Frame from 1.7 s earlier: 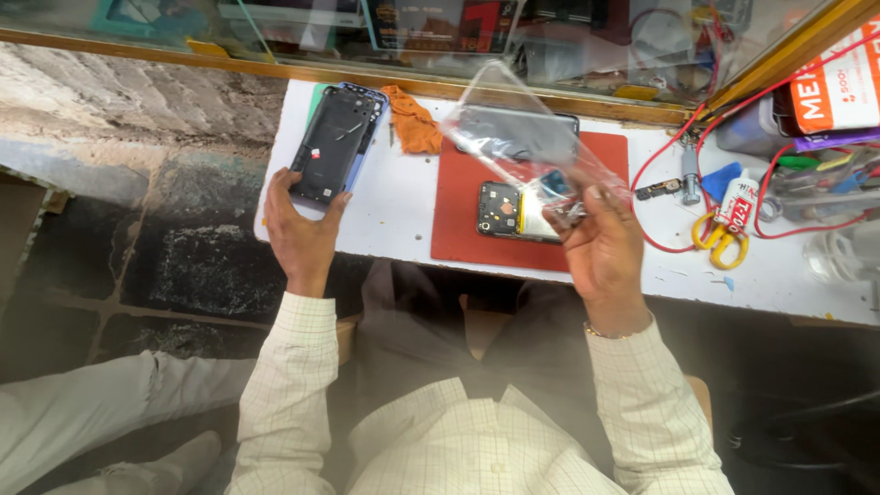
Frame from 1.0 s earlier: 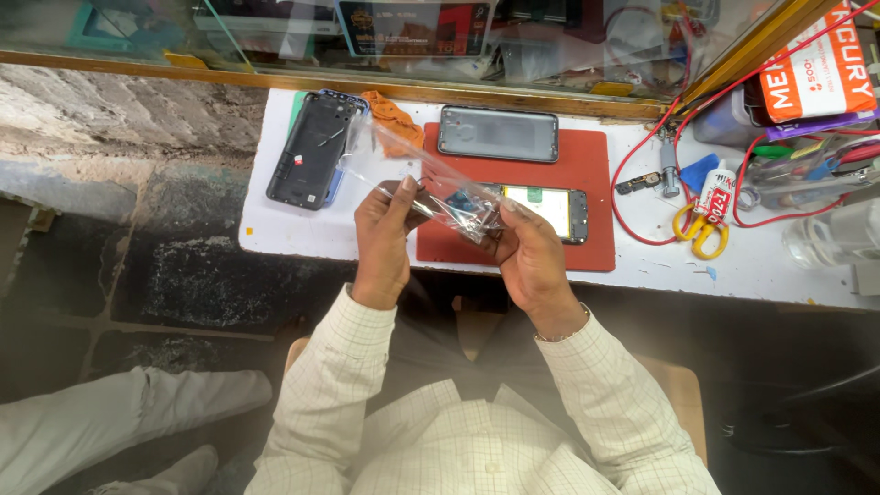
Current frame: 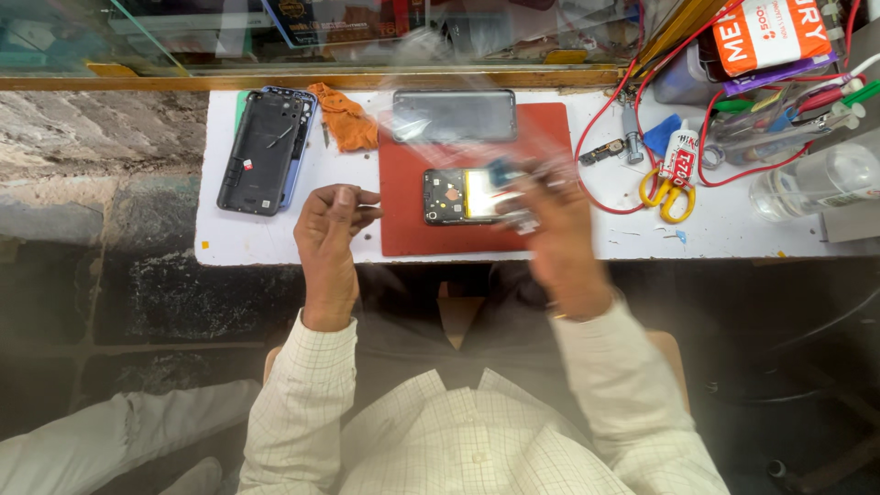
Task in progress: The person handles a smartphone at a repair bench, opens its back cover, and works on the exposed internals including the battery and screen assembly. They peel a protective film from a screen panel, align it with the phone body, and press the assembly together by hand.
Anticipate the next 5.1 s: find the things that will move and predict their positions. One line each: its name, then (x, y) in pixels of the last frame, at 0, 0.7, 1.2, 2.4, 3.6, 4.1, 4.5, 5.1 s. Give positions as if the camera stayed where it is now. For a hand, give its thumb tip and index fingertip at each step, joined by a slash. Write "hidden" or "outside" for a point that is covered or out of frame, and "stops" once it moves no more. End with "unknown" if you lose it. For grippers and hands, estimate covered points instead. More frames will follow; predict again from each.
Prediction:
clear plastic bag with small parts: (474, 138) (732, 151) (711, 150) (688, 146) stops
opened phone body with exposed battery: (474, 195) (474, 195) (474, 195) (474, 195) (474, 125) stops
glossy grey phone back cover: (454, 115) (454, 115) (454, 115) (454, 115) (479, 190) (467, 201) stops
left hand: (346, 195)/(357, 196) (394, 208)/(391, 202) (397, 225)/(390, 220) (285, 131)/(274, 139) (444, 151)/(440, 100) (283, 159)/(281, 144) (234, 155)/(218, 144) (283, 130)/(264, 126)
right hand: (524, 184)/(524, 172) (773, 193)/(779, 181) (748, 182)/(756, 173) (561, 222)/(571, 194) (528, 217)/(532, 214) (504, 233)/(505, 224) (543, 215)/(541, 205) (545, 219)/(545, 211)

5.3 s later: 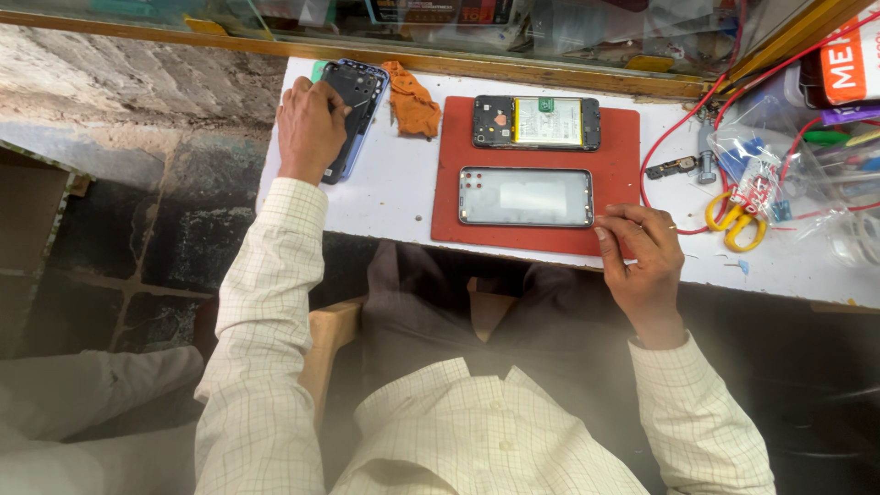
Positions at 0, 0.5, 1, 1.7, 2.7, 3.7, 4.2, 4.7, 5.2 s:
thin silver button strip: (357, 104) (401, 168) (507, 241) (513, 241) (552, 215) (526, 221) (523, 212) (521, 177) (509, 168)
left hand: (353, 100)/(341, 97) (416, 166)/(409, 159) (504, 242)/(493, 246) (507, 241)/(497, 247) (522, 215)/(523, 210) (519, 222)/(517, 212) (506, 215)/(499, 202) (491, 163)/(485, 160) (493, 157)/(508, 160)
right hand: (600, 227)/(601, 220) (578, 230)/(581, 218) (526, 245)/(523, 234) (520, 251)/(520, 238) (550, 229)/(556, 208) (532, 229)/(537, 223) (534, 217)/(537, 211) (534, 180)/(539, 176) (522, 173)/(526, 172)

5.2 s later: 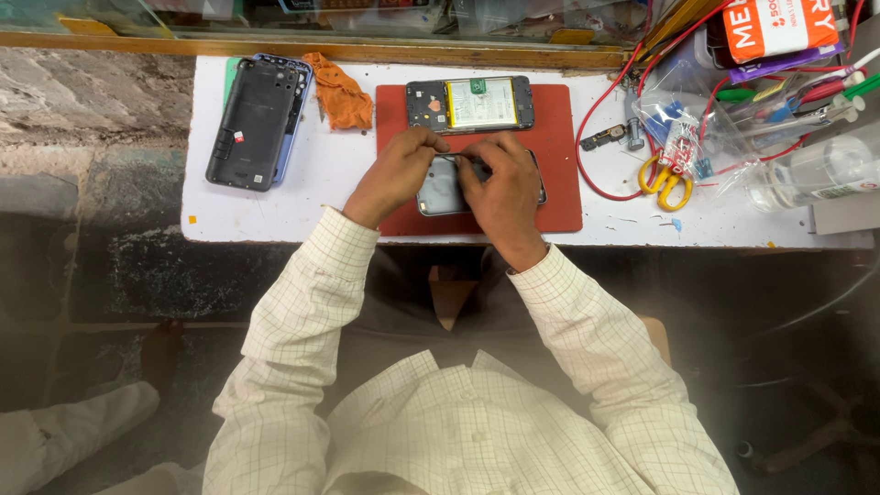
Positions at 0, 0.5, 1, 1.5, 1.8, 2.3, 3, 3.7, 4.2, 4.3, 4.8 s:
glossy grey phone back cover: (474, 183) (473, 185) (472, 184) (470, 187) (471, 188) (471, 188) (471, 190) (473, 194) (478, 204) stops
thin silver button strip: (448, 154) (438, 157) (439, 157) (454, 157) (455, 156) (456, 157) hidden hidden (461, 179) stops
left hand: (432, 145)/(447, 146) (434, 160)/(446, 151) (443, 159)/(445, 148) (444, 155)/(439, 153) (444, 154)/(440, 152) (442, 154)/(441, 151) (448, 157)/(439, 153) (444, 161)/(439, 164) (446, 176)/(442, 181) stops
right hand: (462, 158)/(466, 157) (455, 160)/(462, 159) (456, 162)/(464, 161) (462, 165)/(469, 151) (468, 160)/(471, 151) (467, 158)/(471, 152) (470, 161)/(470, 154) (470, 166)/(469, 157) (479, 182)/(480, 173) stops

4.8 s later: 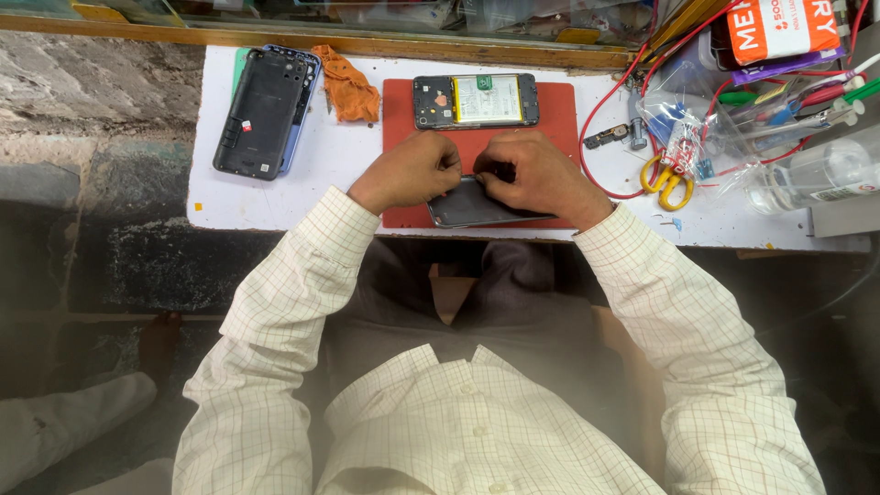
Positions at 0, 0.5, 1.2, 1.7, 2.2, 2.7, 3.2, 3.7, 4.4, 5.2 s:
glossy grey phone back cover: (487, 202) (490, 205) (493, 209) (487, 201) (488, 207) (488, 208) (497, 211) (500, 214) stops
thin silver button strip: (467, 177) (469, 178) (471, 181) hidden hidden hidden (478, 190) stops
left hand: (453, 175)/(449, 179) (454, 176)/(450, 180) (455, 179)/(451, 184) (452, 171)/(446, 172) (449, 174)/(446, 176) (466, 173)/(462, 172) (467, 188)/(463, 195) stops
right hand: (484, 180)/(484, 172) (484, 182)/(486, 173) (485, 187)/(486, 178) (484, 178)/(484, 169) (484, 184)/(486, 176) (484, 178)/(486, 173) (495, 191)/(489, 179) (495, 194)/(492, 183) (499, 190)/(491, 183) (494, 195)/(491, 185)

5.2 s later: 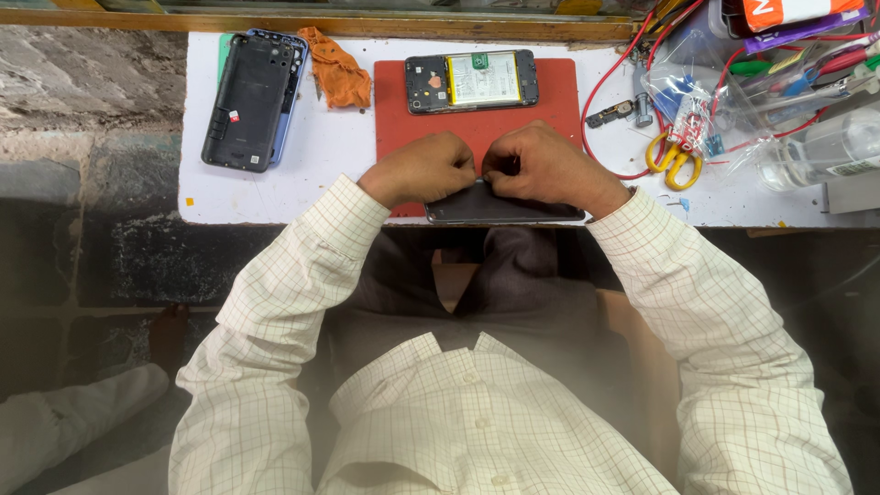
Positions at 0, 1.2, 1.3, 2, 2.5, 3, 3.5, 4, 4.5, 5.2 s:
glossy grey phone back cover: (502, 205) (494, 194) (493, 194) (491, 182) (491, 181) (487, 179) stops
thin silver button strip: (480, 179) (472, 160) (472, 159) (459, 157) (460, 157) (461, 148) (460, 151) (459, 154) (464, 152) (466, 149)
left hand: (465, 177)/(461, 185) (459, 165)/(460, 156) (458, 158)/(463, 156) (440, 149)/(460, 146) (439, 143)/(456, 141) (433, 131)/(449, 140) (437, 140)/(448, 142) (434, 146)/(448, 145) (435, 144)/(449, 146) (445, 144)/(457, 143)
right hand: (493, 180)/(490, 170) (493, 163)/(497, 157) (490, 162)/(495, 156) (479, 160)/(478, 152) (482, 162)/(466, 150) (484, 153)/(474, 146) (483, 154)/(472, 147) (482, 160)/(479, 153) (493, 150)/(481, 147) (489, 158)/(489, 150)

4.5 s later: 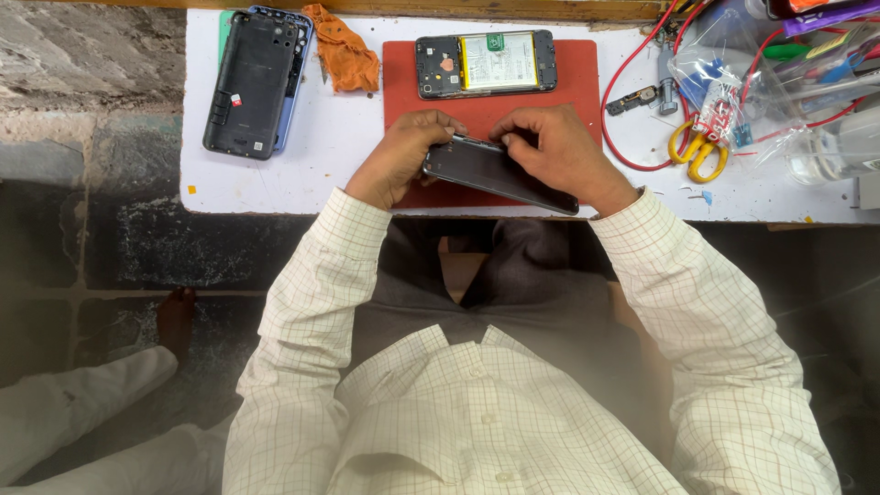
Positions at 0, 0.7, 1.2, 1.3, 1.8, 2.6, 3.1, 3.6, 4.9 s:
thin silver button strip: (476, 140) (479, 137) (478, 135) (477, 137) (476, 136) (520, 123) (536, 122) (518, 134) (518, 153)
left hand: (446, 131)/(460, 133) (456, 132)/(469, 131) (458, 130)/(469, 130) (458, 130)/(468, 131) (459, 133)/(469, 131) (461, 128)/(465, 126) (454, 126)/(450, 120) (455, 129)/(449, 124) (502, 142)/(501, 144)
right hand: (507, 139)/(494, 134) (503, 147)/(503, 138) (501, 152)/(499, 143) (500, 154)/(500, 146) (494, 157)/(501, 145) (540, 133)/(543, 125) (549, 140)/(569, 115) (531, 152)/(546, 128) (532, 162)/(568, 121)

